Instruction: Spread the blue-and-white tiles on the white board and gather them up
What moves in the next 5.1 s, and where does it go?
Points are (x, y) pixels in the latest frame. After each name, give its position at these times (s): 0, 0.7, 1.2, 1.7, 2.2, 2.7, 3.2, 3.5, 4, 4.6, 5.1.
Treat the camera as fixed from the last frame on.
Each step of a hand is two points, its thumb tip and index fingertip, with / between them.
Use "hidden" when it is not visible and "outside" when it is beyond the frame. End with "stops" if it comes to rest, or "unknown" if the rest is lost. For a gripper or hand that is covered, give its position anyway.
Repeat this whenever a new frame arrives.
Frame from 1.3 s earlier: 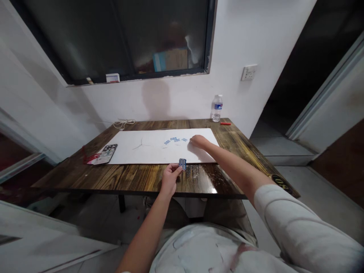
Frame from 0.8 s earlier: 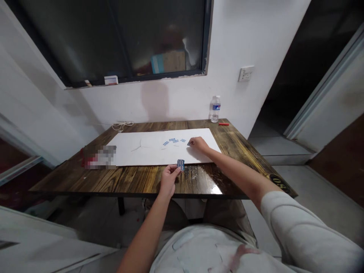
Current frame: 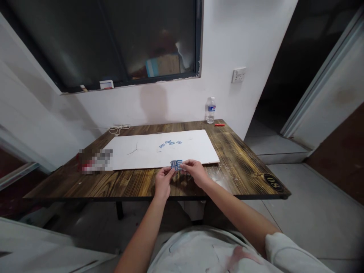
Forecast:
blue-and-white tile: (190, 139) (190, 139) (190, 139) (191, 139) (191, 139) hidden hidden hidden (183, 158) (178, 165) hidden
right hand: (180, 165)/(182, 166) (179, 171)/(183, 172) (179, 164)/(180, 165) (193, 139)/(189, 136) (193, 141)/(193, 141) (194, 141)/(194, 142) (193, 144)/(194, 144) (194, 144)/(194, 144) (182, 159)/(184, 158) (176, 170)/(179, 166) (180, 148)/(180, 147)

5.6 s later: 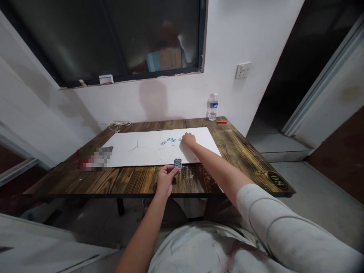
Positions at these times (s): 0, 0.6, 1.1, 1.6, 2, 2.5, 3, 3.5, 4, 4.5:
blue-and-white tile: (180, 140) (181, 138) (182, 137) (182, 150) (179, 163) hidden hidden hidden hidden hidden
right hand: (184, 140)/(184, 140) (182, 142)/(182, 140) (184, 136)/(184, 136) (184, 152)/(180, 149) (182, 162)/(177, 159) (181, 162)/(183, 163) (179, 165)/(182, 163) (175, 147)/(174, 149) (174, 145)/(174, 145) (177, 148)/(175, 147)

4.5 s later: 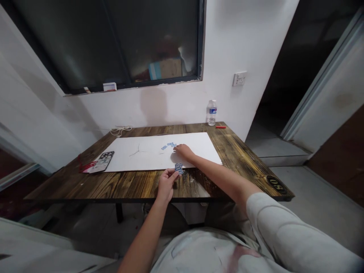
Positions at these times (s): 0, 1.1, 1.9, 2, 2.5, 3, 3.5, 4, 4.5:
blue-and-white tile: (175, 149) (182, 167) hidden hidden hidden hidden hidden hidden hidden
blue-and-white tile: (162, 153) (162, 153) (162, 153) (162, 153) (168, 157) (176, 162) (183, 166) stops
right hand: (178, 152)/(176, 152) (181, 170)/(182, 171) (177, 154)/(177, 158) (174, 154)/(173, 155) (156, 163)/(157, 154) (167, 171)/(162, 163) (185, 170)/(183, 170) (185, 167)/(187, 168) (181, 169)/(186, 171)

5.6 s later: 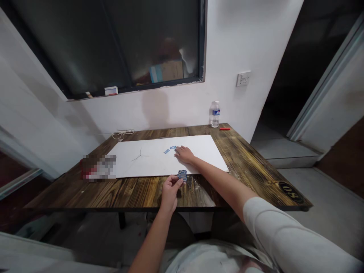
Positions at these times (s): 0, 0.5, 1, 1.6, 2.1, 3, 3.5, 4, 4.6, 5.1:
stack of blue-and-white tiles: (182, 175) (182, 175) (183, 175) (183, 175) (183, 175) (183, 175) (181, 174) (181, 173) (180, 171) (183, 163)
blue-and-white tile: (176, 149) (180, 149) (185, 148) (189, 148) (189, 146) (189, 146) (189, 160) (183, 173) (182, 170) hidden
white board: (163, 155) (167, 156) (173, 155) (177, 155) stops
left hand: (183, 179)/(178, 179) (184, 179)/(179, 179) (184, 180)/(179, 179) (184, 179)/(179, 179) (184, 179)/(179, 179) (184, 179)/(179, 179) (183, 177)/(178, 178) (182, 179)/(178, 179) (181, 176)/(177, 177) (183, 169)/(180, 169)
right hand: (175, 154)/(175, 150) (179, 155)/(179, 150) (186, 155)/(184, 150) (191, 151)/(188, 148) (191, 149)/(190, 151) (191, 148)/(188, 148) (191, 161)/(190, 158) (188, 176)/(182, 176) (190, 178)/(181, 175) (191, 172)/(182, 166)

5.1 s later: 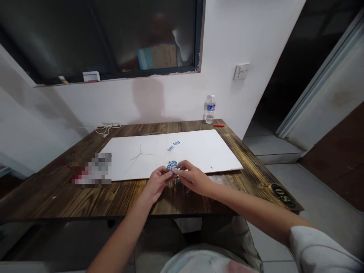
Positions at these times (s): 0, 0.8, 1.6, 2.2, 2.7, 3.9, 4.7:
stack of blue-and-white tiles: (172, 166) (169, 145) stops
left hand: (173, 173)/(169, 172) (171, 148)/(169, 148) stops
right hand: (181, 177)/(170, 171) (179, 140)/(175, 136) (179, 147)/(176, 147) (179, 147)/(177, 147) (178, 148)/(177, 148) (179, 143)/(175, 143) (176, 144)/(172, 146)

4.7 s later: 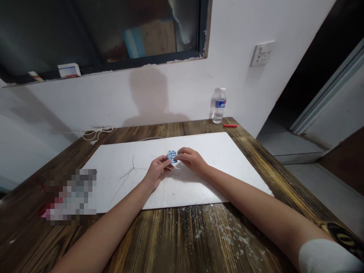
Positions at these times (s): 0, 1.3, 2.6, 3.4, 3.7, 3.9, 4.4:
stack of blue-and-white tiles: (172, 157) (165, 153) (166, 155) (166, 155) (167, 155) (170, 156) (170, 156)
blue-and-white tile: hidden (172, 166) (171, 166) (174, 159) (175, 157) (175, 155) (172, 156)
left hand: (172, 161)/(170, 160) (167, 157)/(163, 157) (167, 157)/(163, 158) (168, 157)/(164, 158) (169, 158)/(166, 159) (171, 159)/(168, 159) (171, 159)/(169, 160)
right hand: (179, 157)/(173, 160) (175, 168)/(172, 166) (175, 168)/(173, 168) (178, 162)/(177, 163) (179, 158)/(176, 159) (179, 159)/(176, 160) (177, 161)/(171, 160)

